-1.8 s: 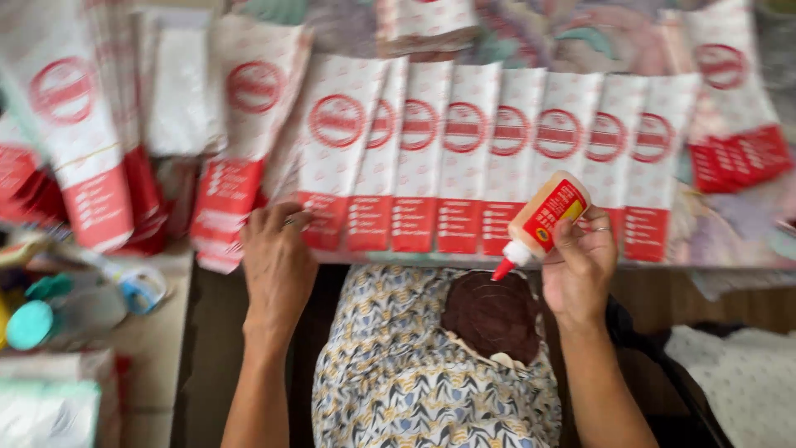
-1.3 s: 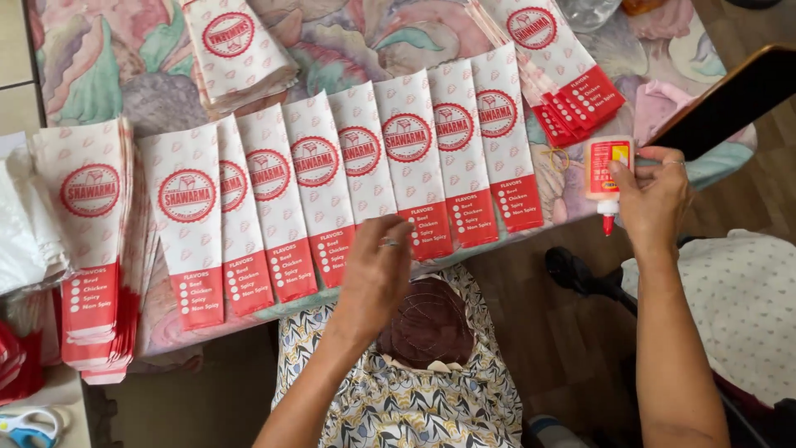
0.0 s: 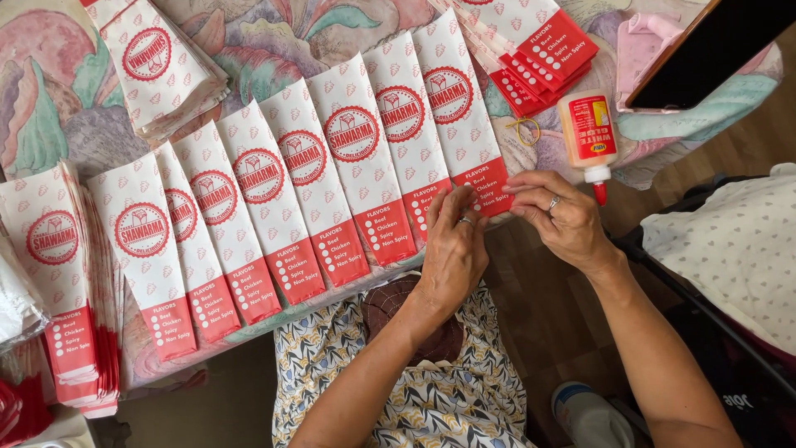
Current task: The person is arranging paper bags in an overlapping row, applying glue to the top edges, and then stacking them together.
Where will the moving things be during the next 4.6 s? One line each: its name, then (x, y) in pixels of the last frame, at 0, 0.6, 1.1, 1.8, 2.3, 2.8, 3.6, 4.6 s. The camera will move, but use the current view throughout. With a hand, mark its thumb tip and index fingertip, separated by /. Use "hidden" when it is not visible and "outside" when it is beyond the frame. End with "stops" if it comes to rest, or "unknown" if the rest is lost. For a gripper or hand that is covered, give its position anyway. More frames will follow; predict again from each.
left hand: (484, 214)/(481, 217) (477, 217)/(477, 207) (484, 214)/(475, 198) (486, 211)/(479, 196) (474, 211)/(479, 200) (474, 218)/(484, 206) (438, 250)/(433, 248) (423, 238)/(426, 234)
right hand: (507, 203)/(507, 204) (511, 187)/(524, 198) (511, 189)/(522, 197) (504, 191)/(519, 193) (503, 189)/(520, 192) (510, 190)/(516, 196) (459, 240)/(454, 236) (452, 217)/(454, 216)

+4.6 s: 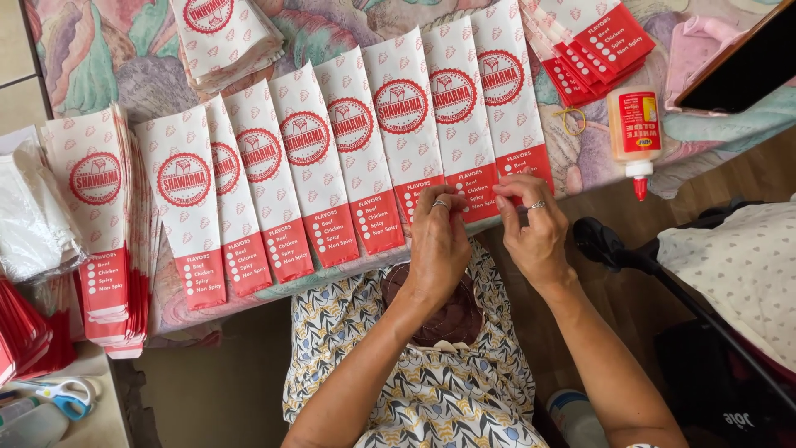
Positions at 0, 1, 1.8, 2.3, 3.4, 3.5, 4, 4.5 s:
left hand: (459, 214)/(463, 211) (479, 211)/(464, 209) (424, 244)/(430, 232) (426, 242)/(422, 240) (419, 238)/(416, 231) (415, 235)/(419, 227) (427, 232)/(419, 232) (437, 223)/(422, 220)
right hand: (495, 193)/(497, 192) (495, 196)/(495, 190) (478, 211)/(464, 206) (451, 235)/(444, 231) (445, 217)/(448, 210) (443, 219)/(447, 210) (433, 221)/(444, 210) (448, 215)/(450, 211)

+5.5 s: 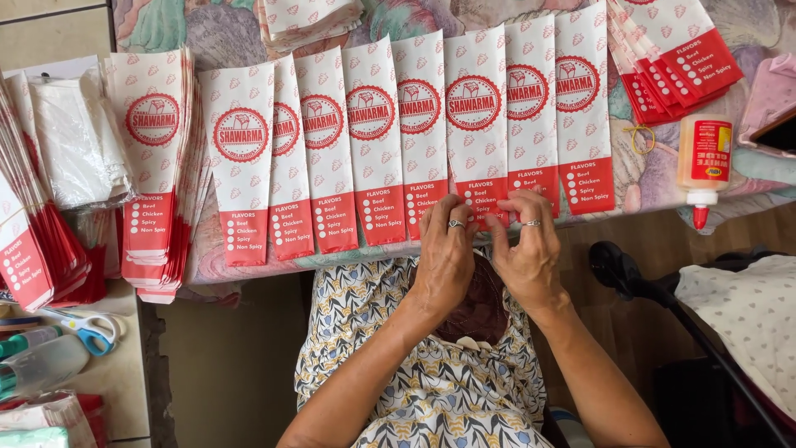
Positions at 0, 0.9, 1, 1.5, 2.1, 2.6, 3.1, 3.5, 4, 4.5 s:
left hand: (478, 223)/(471, 218) (417, 243)/(424, 231) (419, 242)/(422, 230) (421, 247)/(419, 242) (421, 236)/(416, 229) (437, 228)/(423, 223) (419, 233)/(418, 228) (428, 230)/(418, 225) (409, 237)/(421, 224) (408, 245)/(424, 232)
right hand: (491, 212)/(501, 200) (455, 238)/(453, 217) (438, 244)/(432, 220) (449, 239)/(443, 234) (439, 223)/(445, 215) (447, 223)/(446, 216) (447, 221)/(447, 217) (448, 221)/(445, 218) stops

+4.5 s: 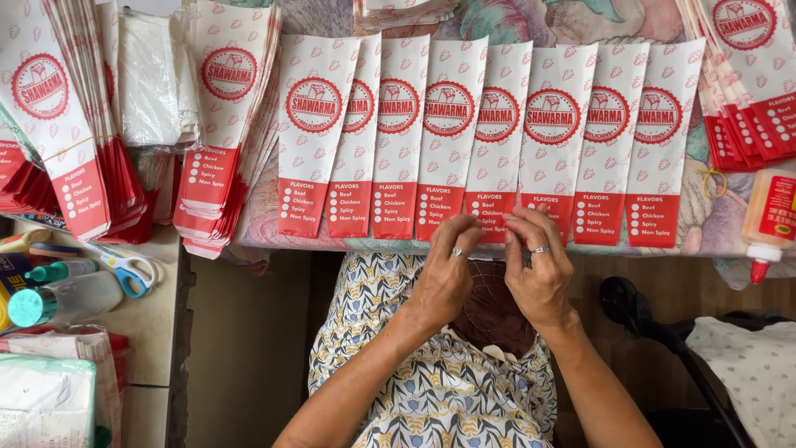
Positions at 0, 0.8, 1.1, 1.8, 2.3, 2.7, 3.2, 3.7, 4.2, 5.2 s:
left hand: (463, 245)/(484, 235) (433, 248)/(431, 239) (431, 250)/(431, 242) (429, 237)/(426, 237) (432, 228)/(428, 219) (427, 231)/(428, 226) (433, 233)/(433, 223) (400, 252)/(406, 241) (383, 247)/(381, 239) (374, 234)/(371, 232)
right hand: (509, 229)/(506, 222) (457, 249)/(456, 239) (459, 248)/(457, 241) (459, 233)/(464, 224) (462, 233)/(464, 224) (459, 234)/(461, 224) (444, 234)/(459, 220) (457, 233)/(452, 219) (406, 248)/(403, 237) (406, 232)/(406, 227)

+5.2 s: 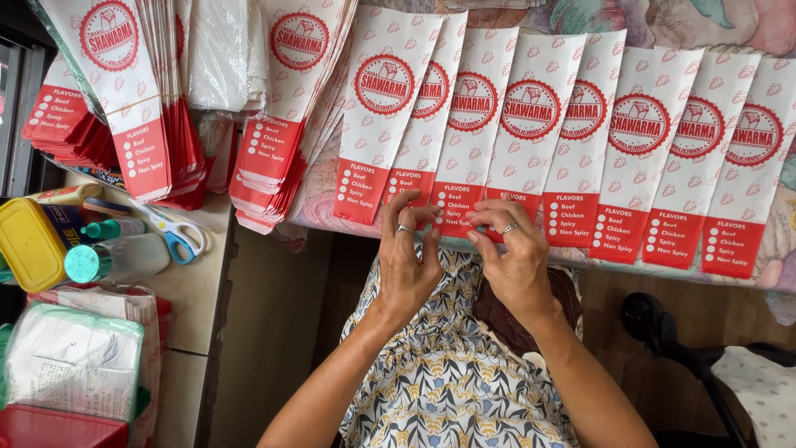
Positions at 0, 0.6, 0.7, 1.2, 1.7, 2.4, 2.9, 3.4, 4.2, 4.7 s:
left hand: (433, 227)/(433, 225) (435, 222)/(433, 215) (434, 220)/(432, 214) (439, 223)/(434, 214) (431, 230)/(437, 222) (383, 233)/(387, 224) (389, 220)/(382, 224) (380, 219)/(375, 209) (375, 214)/(373, 207) (373, 214)/(370, 205)
right hand: (468, 229)/(470, 224) (457, 230)/(468, 220) (467, 229)/(470, 221) (471, 229)/(472, 223) (473, 229)/(471, 220) (413, 237)/(409, 228) (411, 225)/(417, 230) (414, 225)/(410, 216) stops

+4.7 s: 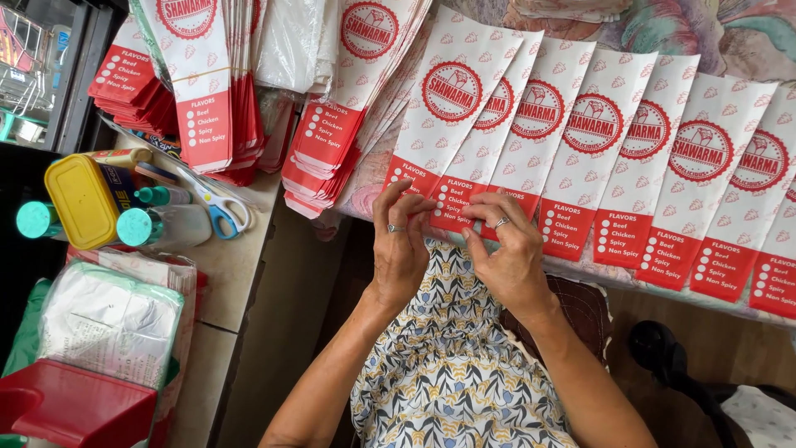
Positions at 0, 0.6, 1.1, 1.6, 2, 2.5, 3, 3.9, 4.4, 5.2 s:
left hand: (423, 212)/(422, 203) (382, 223)/(387, 203) (380, 215)/(381, 210) (387, 205)/(376, 197) (376, 203)/(373, 194) (381, 197)/(368, 190) (369, 197)/(359, 187) (375, 207)/(375, 197) (553, 348)/(550, 315) (538, 340)/(555, 327)
right hand: (462, 227)/(463, 213) (405, 229)/(407, 220) (406, 225)/(408, 224) (408, 214)/(416, 224) (406, 218)/(408, 208) (410, 219)/(409, 206) (414, 218)/(413, 208) (429, 230)/(423, 211) (552, 347)/(561, 328) (561, 355)/(565, 328)

